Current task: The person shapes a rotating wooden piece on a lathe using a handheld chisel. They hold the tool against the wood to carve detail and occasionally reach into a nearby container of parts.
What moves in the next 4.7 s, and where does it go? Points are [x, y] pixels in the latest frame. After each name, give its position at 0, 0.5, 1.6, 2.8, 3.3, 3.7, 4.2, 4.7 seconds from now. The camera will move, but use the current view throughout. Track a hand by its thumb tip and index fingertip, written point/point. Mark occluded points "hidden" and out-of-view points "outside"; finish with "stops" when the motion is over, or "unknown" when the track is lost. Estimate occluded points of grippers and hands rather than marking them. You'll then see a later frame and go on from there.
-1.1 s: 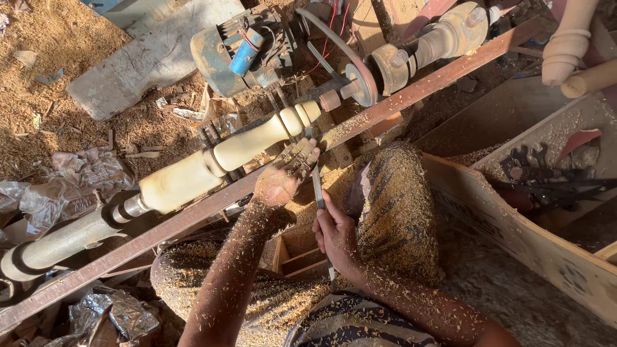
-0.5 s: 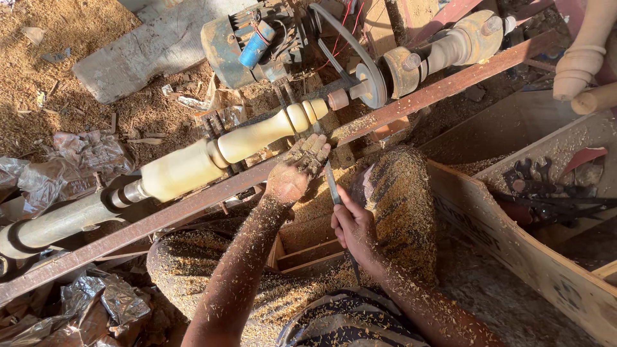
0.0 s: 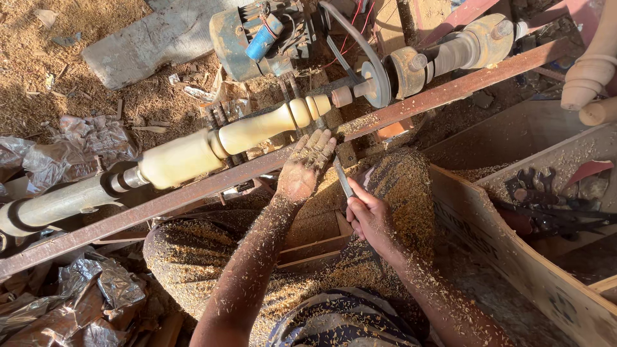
long flat metal chisel: [350, 195] [365, 190] [382, 174] [348, 196] [325, 200] [319, 203] [317, 196] [330, 195]
left hand: [320, 165]/[334, 137] [331, 163]/[340, 135] [336, 166]/[338, 131] [324, 167]/[331, 139] [304, 172]/[310, 149] [302, 171]/[316, 146] [294, 164]/[307, 141] [305, 159]/[313, 136]
right hand: [352, 202]/[351, 177] [368, 197]/[363, 174] [388, 179]/[374, 159] [349, 206]/[348, 180] [323, 207]/[328, 183] [317, 212]/[322, 184] [316, 204]/[322, 180] [331, 204]/[333, 179]

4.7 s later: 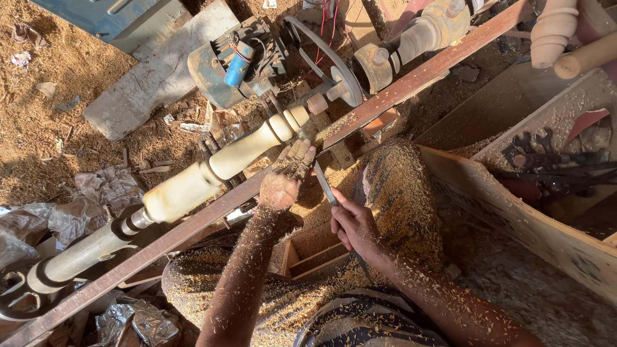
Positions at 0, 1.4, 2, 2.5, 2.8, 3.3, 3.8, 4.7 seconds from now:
long flat metal chisel: [333, 201] [373, 179] [361, 192] [355, 191] [354, 192] [351, 194] [347, 194] [323, 193]
left hand: [306, 171]/[309, 148] [328, 173]/[323, 139] [327, 174]/[325, 142] [323, 176]/[318, 142] [320, 177]/[317, 142] [319, 174]/[318, 143] [317, 167]/[321, 138] [281, 186]/[283, 181]
right hand: [336, 210]/[333, 186] [378, 185]/[364, 164] [365, 197]/[354, 178] [360, 197]/[352, 175] [359, 199]/[350, 177] [356, 202]/[349, 179] [349, 202]/[345, 179] [325, 203]/[328, 180]

